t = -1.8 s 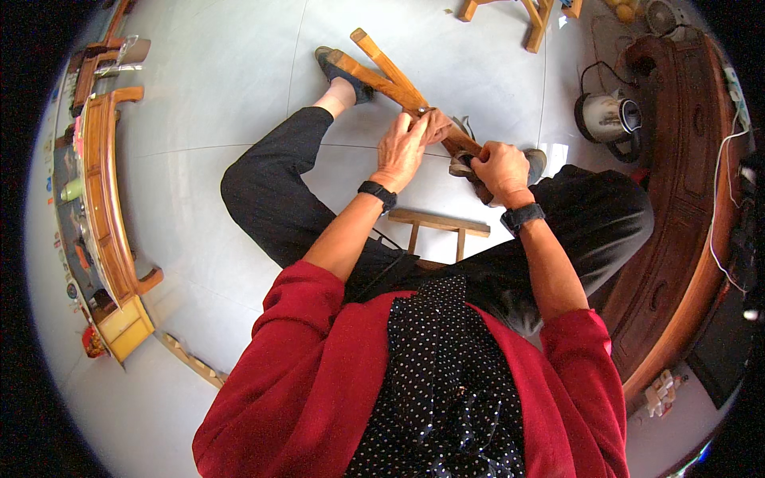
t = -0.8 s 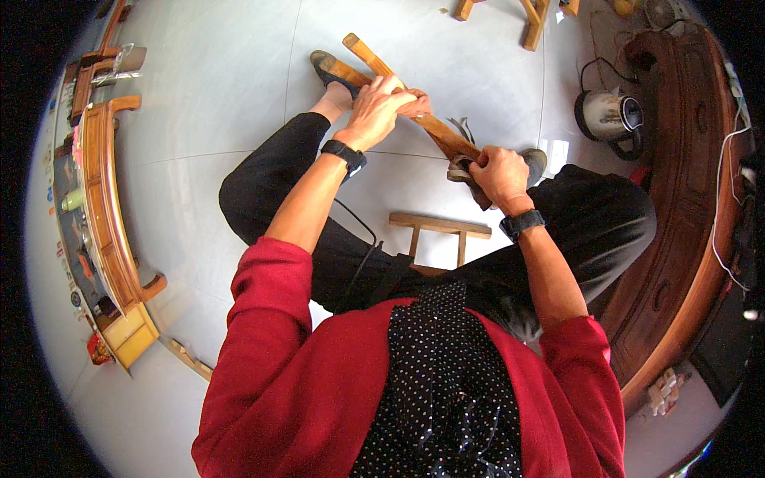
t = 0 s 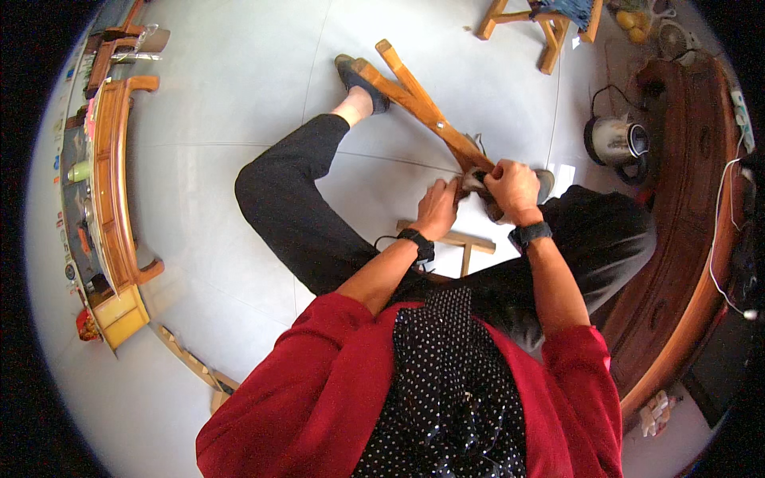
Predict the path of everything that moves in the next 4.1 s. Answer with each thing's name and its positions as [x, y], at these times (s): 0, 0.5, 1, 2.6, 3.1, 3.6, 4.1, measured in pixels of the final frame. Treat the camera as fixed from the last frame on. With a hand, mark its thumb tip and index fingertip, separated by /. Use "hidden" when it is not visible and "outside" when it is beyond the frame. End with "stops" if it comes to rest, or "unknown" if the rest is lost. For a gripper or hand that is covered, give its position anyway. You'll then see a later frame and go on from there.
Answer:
pinkish-brown cloth: [458, 189] [386, 81] [396, 137] [431, 133] [464, 171] [469, 190] [414, 120]
left hand: [449, 193]/[452, 176] [387, 103]/[379, 79] [380, 111]/[371, 100] [435, 123]/[430, 115] [476, 188]/[465, 173] [487, 198]/[485, 186] [429, 130]/[404, 114]

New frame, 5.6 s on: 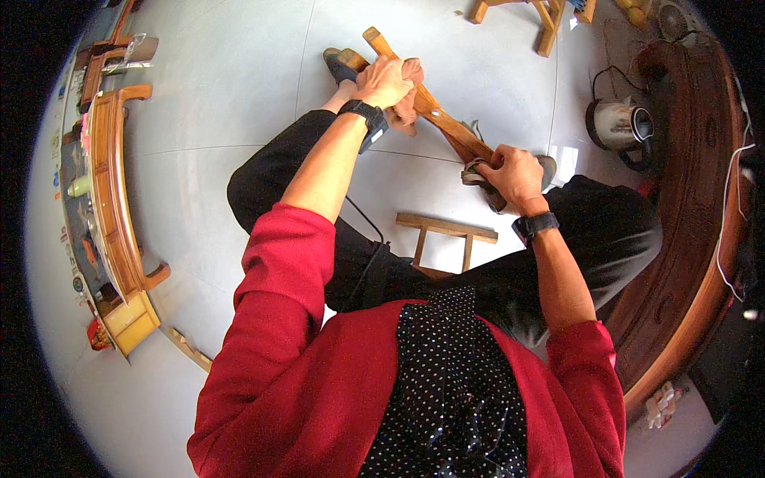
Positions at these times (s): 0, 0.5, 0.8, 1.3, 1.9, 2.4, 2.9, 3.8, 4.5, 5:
wooden folding stool with beige straps: [439, 118] [443, 122] [461, 133] [440, 126] [438, 121] [436, 118] [435, 118] [434, 122] [428, 123] [413, 185]
pinkish-brown cloth: [406, 93] [423, 99] [390, 139] [480, 158] [479, 166] [370, 93] [483, 216] [459, 200] [423, 152] [400, 130]
left hand: [407, 83]/[404, 70] [423, 91]/[427, 78] [441, 125]/[445, 100] [474, 167]/[485, 156] [471, 176]/[487, 159] [363, 84]/[359, 78] [482, 192]/[481, 184] [457, 177]/[461, 163] [420, 147]/[421, 137] [408, 135]/[401, 106]
right hand: [479, 168]/[496, 166] [480, 166]/[496, 166] [481, 166]/[495, 161] [495, 150]/[497, 133] [500, 148]/[500, 136] [503, 147]/[504, 139] [505, 145]/[507, 141] [506, 145]/[510, 142] [495, 142]/[498, 139] [521, 123]/[533, 94]

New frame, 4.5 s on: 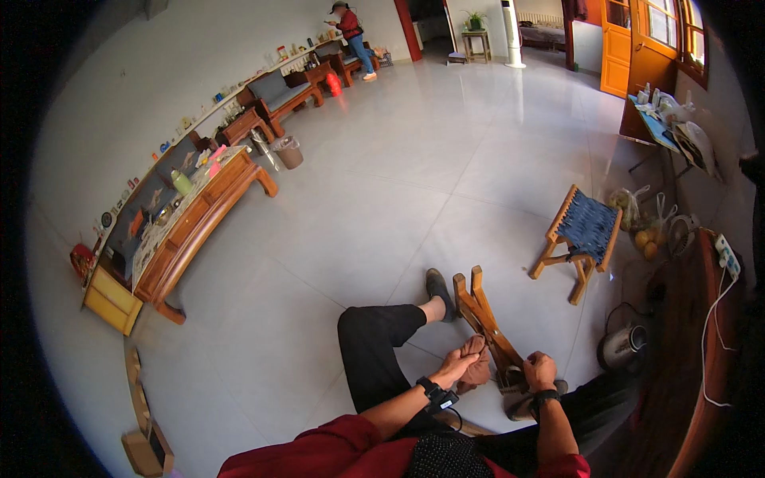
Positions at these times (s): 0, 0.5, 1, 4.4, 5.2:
pinkish-brown cloth: [475, 362] [473, 338] [469, 343] [506, 352] [506, 352]
left hand: [477, 354]/[478, 349] [483, 334]/[482, 318] [471, 339]/[474, 327] outside [490, 317]/[482, 291]
right hand: [527, 361]/[529, 360] [549, 336]/[559, 320] [590, 337]/[598, 313] unknown

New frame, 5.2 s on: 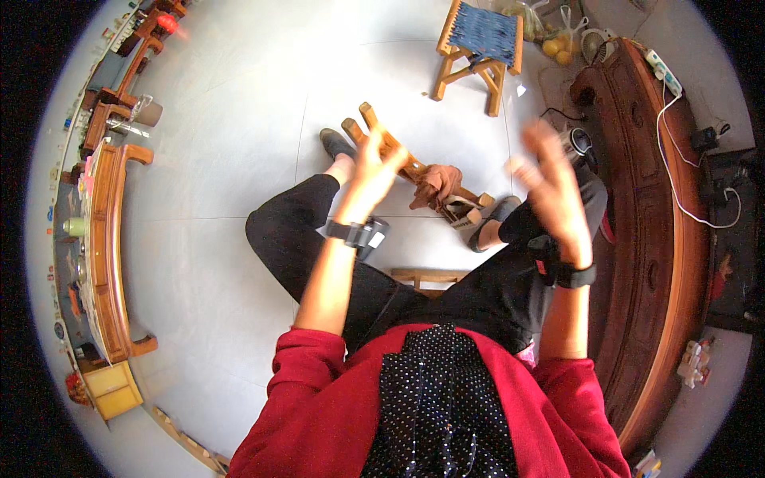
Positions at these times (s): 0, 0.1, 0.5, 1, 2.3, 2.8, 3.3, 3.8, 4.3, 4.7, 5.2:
wooden folding stool with beige straps: [412, 170] [412, 170] [413, 168] [419, 167] [436, 174] [438, 190] [434, 194] [445, 201] [432, 195] [431, 193] [429, 180]
pinkish-brown cloth: [436, 185] [436, 185] [443, 183] [363, 166] [372, 189] [355, 156] [362, 155] [431, 170] [429, 167] hidden hidden
left hand: [402, 150]/[380, 126] [431, 178]/[410, 149] [438, 196]/[428, 178] [349, 182]/[346, 175] [373, 190]/[373, 189] [353, 165]/[352, 160] [366, 163]/[355, 152] [437, 203]/[431, 169] [427, 195]/[422, 168] [426, 206]/[444, 154] [419, 183]/[430, 152]
right hand: [517, 175]/[534, 133] [479, 216]/[488, 176] [459, 230]/[461, 200] [481, 215]/[477, 201] [500, 182]/[492, 195] [512, 156]/[498, 170] [505, 155]/[494, 175] [505, 155]/[498, 172] [481, 175]/[488, 177] [473, 165]/[495, 158] [524, 373]/[532, 372]

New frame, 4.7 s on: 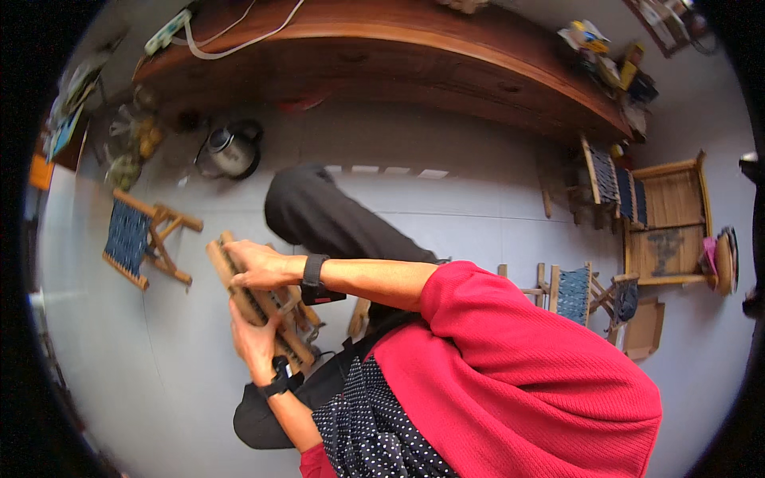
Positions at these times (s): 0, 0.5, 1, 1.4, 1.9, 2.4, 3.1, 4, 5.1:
wooden folding stool with beige straps: [269, 305] [267, 297] [266, 301] [265, 301] [266, 303] [269, 306] [266, 303] [246, 305] [271, 289]
pinkish-brown cloth: hidden hidden hidden hidden hidden hidden hidden [236, 326] [275, 330]
wooden stool with light blue woven seat: [569, 295] [569, 295] [568, 301] [571, 298] [575, 232] [582, 243] [570, 302] hidden hidden
left hand: [280, 313]/[233, 294] [261, 316]/[234, 302] [258, 319]/[236, 303] [257, 319]/[235, 303] [260, 318]/[239, 302] [258, 320]/[235, 305] [264, 321]/[239, 303] [267, 322]/[230, 319] [282, 333]/[277, 338]
right hand: [235, 278]/[229, 250] [450, 194]/[451, 183] [533, 290]/[523, 305] [556, 280]/[546, 274] [557, 230]/[548, 228] [569, 247]/[560, 236] [547, 306]/[532, 302] [218, 282]/[244, 274] [257, 272]/[263, 252]

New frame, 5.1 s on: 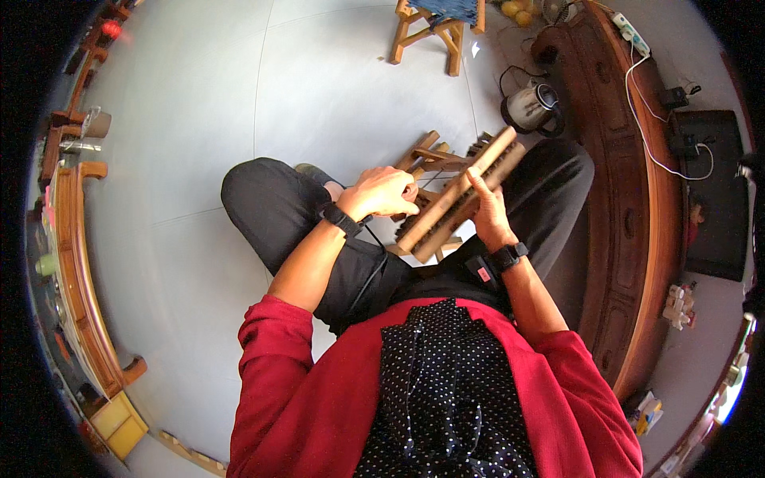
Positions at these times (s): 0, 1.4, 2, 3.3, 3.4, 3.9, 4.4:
wooden folding stool with beige straps: [452, 189] [416, 118] [343, 136] [323, 133] [333, 125] [459, 127] [463, 125]
pinkish-brown cloth: [408, 195] [379, 167] [338, 185] [336, 192] [344, 187] [448, 180] [434, 234]
wooden stool with dark blue woven seat: [440, 14] [440, 14] [440, 14] [479, 114] [488, 126] [518, 117] [518, 117]
left hand: [406, 204]/[396, 196] [386, 135]/[396, 144] [340, 156]/[337, 152] [309, 159]/[320, 153] [322, 149]/[337, 145] [460, 147]/[450, 150] [448, 227]/[440, 214]
right hand: [471, 174]/[479, 173] [507, 176]/[498, 166] [500, 63]/[499, 76] [484, 176]/[482, 182] [482, 186]/[479, 190] [533, 184]/[531, 168] [551, 155]/[554, 140]

